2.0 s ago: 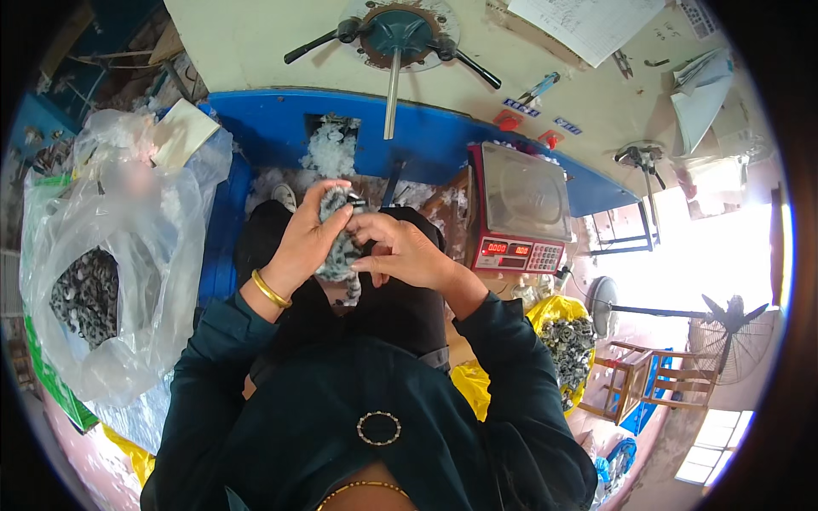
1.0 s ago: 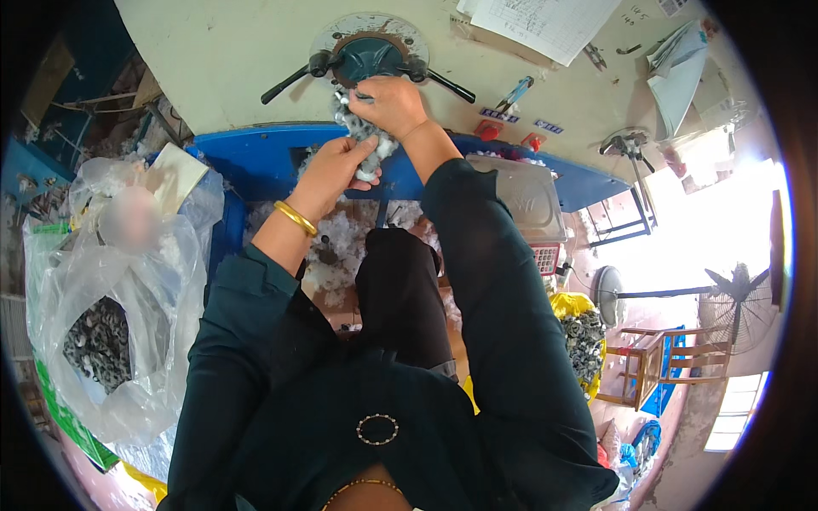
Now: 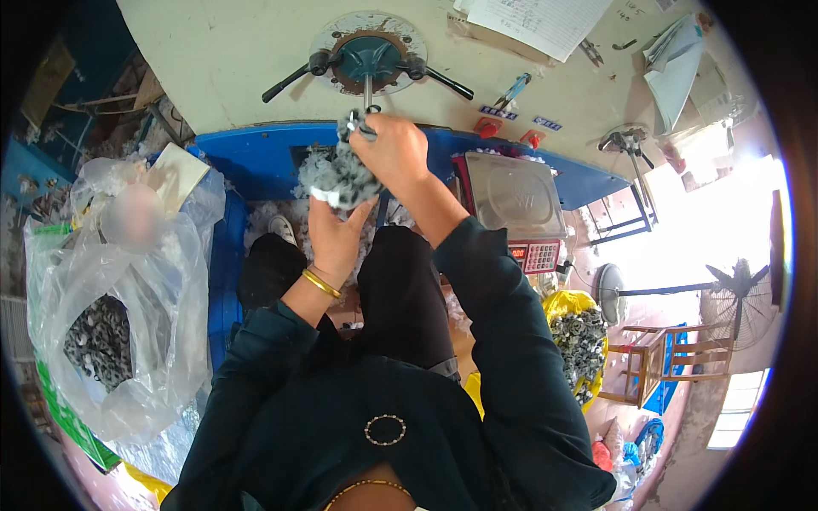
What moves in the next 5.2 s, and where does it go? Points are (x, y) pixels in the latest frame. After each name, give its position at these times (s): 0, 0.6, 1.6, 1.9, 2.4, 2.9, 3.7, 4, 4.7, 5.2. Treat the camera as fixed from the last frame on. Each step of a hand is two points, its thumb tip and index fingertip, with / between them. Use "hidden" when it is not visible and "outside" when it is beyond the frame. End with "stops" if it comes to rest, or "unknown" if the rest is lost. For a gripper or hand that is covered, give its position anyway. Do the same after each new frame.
grey spotted plush leopard toy: (345, 169) (348, 144) (349, 154) (354, 173) (373, 197) (379, 197) (396, 171) (373, 191) (339, 195) (349, 189)
left hand: (369, 197)/(357, 185) (365, 150)/(358, 168) (356, 155)/(367, 162) (325, 184)/(345, 190) (354, 173)/(349, 176) (362, 183)/(354, 172) (374, 143)/(363, 153) (374, 180)/(346, 160) (335, 198)/(329, 167) (345, 174)/(338, 164)
right hand: (354, 135)/(370, 135) (356, 103)/(371, 108) (352, 111)/(365, 112) (359, 132)/(367, 135) (362, 150)/(389, 158) (384, 161)/(382, 161) (456, 106)/(442, 98) (373, 164)/(381, 121) (343, 193)/(388, 127) (356, 169)/(397, 126)

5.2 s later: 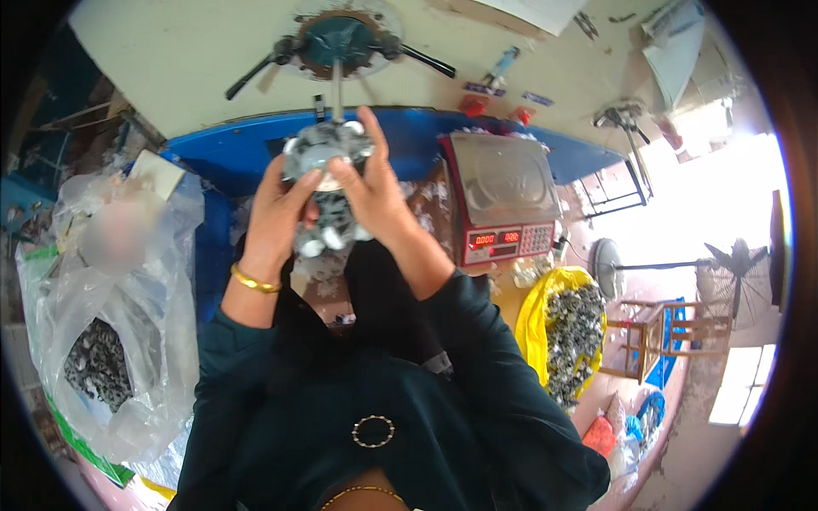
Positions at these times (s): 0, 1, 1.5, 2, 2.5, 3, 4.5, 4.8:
grey spotted plush leopard toy: (327, 181) (509, 180) (381, 187) (340, 132) (345, 154) (586, 288) hidden hidden
left hand: (315, 172)/(309, 159) (302, 262)/(308, 258) (300, 247)/(301, 230) (297, 230)/(262, 200) (295, 269)/(289, 258) (131, 365)/(125, 369) (298, 239)/(298, 255) (298, 234)/(295, 257)
right hand: (327, 165)/(371, 112) (505, 246)/(548, 236) (385, 213)/(388, 169) (331, 145)/(328, 135) (330, 161)/(331, 152) (573, 240)/(587, 234) (315, 257)/(317, 236) (315, 251)/(323, 246)

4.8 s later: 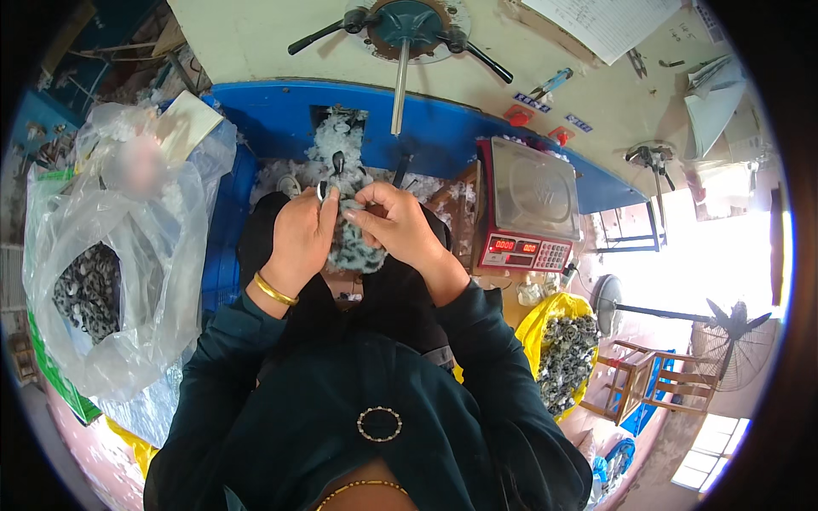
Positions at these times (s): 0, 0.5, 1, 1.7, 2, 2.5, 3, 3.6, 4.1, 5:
grey spotted plush leopard toy: (350, 227) (377, 174) (392, 104) (379, 101) (371, 134) (381, 125) (385, 122) (381, 91) (377, 127) (381, 158)
left hand: (337, 195)/(327, 218) (354, 156)/(359, 180) (393, 121)/(385, 141) (379, 121)/(376, 137) (387, 174)/(365, 149) (379, 122)/(370, 142) (401, 144)/(398, 135) (383, 83)/(388, 96) (396, 131)/(402, 141) (369, 125)/(374, 136)
right hand: (348, 215)/(357, 213) (374, 155)/(398, 155) (393, 75)/(404, 74) (389, 61)/(402, 61) (391, 99)/(406, 102) (388, 65)/(402, 77) (385, 62)/(398, 69) (384, 53)/(398, 58) (380, 73)/(403, 85) (399, 127)/(421, 132)

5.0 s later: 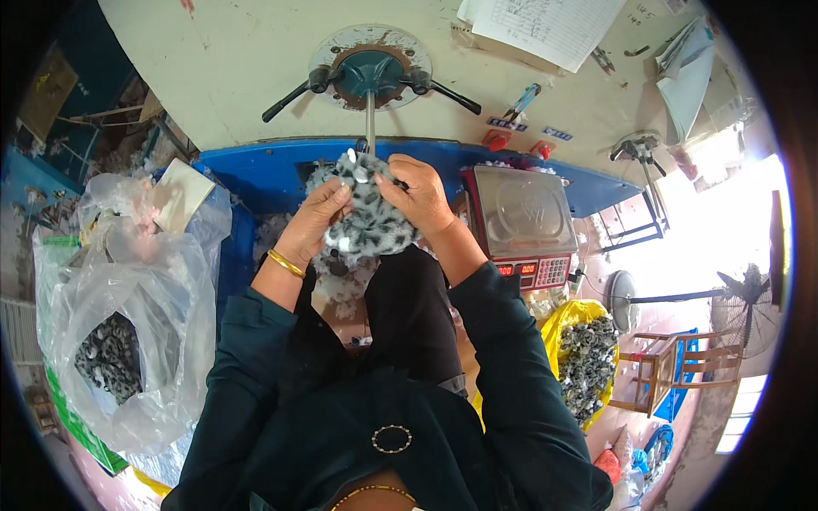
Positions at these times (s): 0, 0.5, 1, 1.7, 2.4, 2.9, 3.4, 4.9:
grey spotted plush leopard toy: (366, 211) (388, 201) (373, 211) (345, 206) (352, 216) (516, 201) (533, 212) (401, 201)
left hand: (348, 184)/(355, 191) (381, 196)/(365, 184) (368, 193)/(352, 185) (325, 195)/(327, 180) (341, 203)/(339, 199) (327, 271)/(327, 252) (333, 282)/(334, 276) (340, 294)/(342, 285)
right hand: (376, 181)/(398, 182) (397, 166)/(387, 159) (374, 179)/(385, 150) (338, 208)/(378, 147) (351, 206)/(391, 149) (507, 209)/(551, 185) (534, 271)/(574, 269) (396, 211)/(384, 200)

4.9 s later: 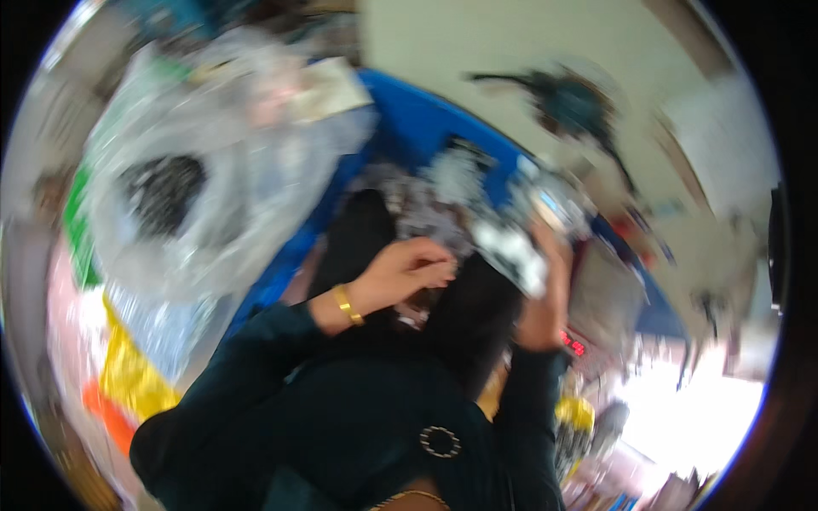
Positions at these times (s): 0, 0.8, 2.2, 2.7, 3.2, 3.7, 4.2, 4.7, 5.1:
grey spotted plush leopard toy: (534, 224) (574, 438) hidden hidden hidden hidden hidden hidden hidden
grey spotted plush leopard toy: hidden (224, 159) (441, 237) (442, 242) (451, 256) (520, 200) (533, 175) (523, 191) (528, 158)
left hand: (445, 270)/(449, 263) (239, 183)/(237, 179) (412, 222)/(445, 232) (448, 234)/(446, 245) (477, 233)/(482, 216) (527, 196)/(503, 206) (520, 175)/(508, 193) (524, 225)/(511, 232) (530, 179)/(516, 194)
right hand: (534, 230)/(525, 214) (582, 361)/(600, 347) (462, 268)/(454, 259) (456, 268)/(454, 247) (463, 265)/(466, 260) (536, 166)/(545, 174) (545, 136)/(553, 142) (542, 153)/(548, 158) (547, 106)/(558, 113)

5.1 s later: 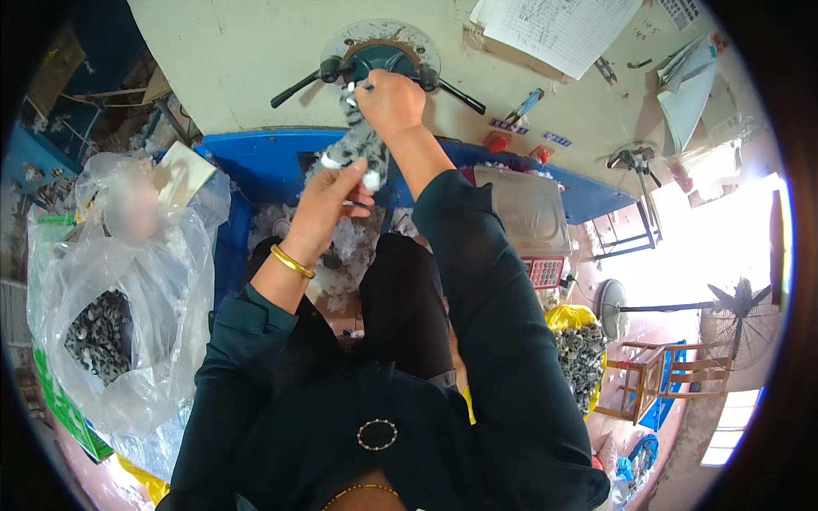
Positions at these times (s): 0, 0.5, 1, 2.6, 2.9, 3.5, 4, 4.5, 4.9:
grey spotted plush leopard toy: (359, 143) (353, 191) (362, 169) (364, 189) (373, 202) (392, 197) (380, 209) (381, 210) (356, 208)
left hand: (363, 163)/(363, 182) (363, 214)/(356, 215) (378, 175)/(370, 198) (330, 188)/(335, 182) (365, 180)/(366, 170) (385, 187)/(363, 165) (371, 185)/(354, 176) (372, 210)/(363, 183) (345, 196)/(337, 176)
right hand: (358, 86)/(372, 86) (365, 150)/(380, 160) (369, 113)/(383, 112) (368, 154)/(384, 158) (383, 163)/(402, 171) (395, 150)/(383, 146) (377, 165)/(384, 149) (371, 206)/(394, 138) (348, 175)/(401, 135)

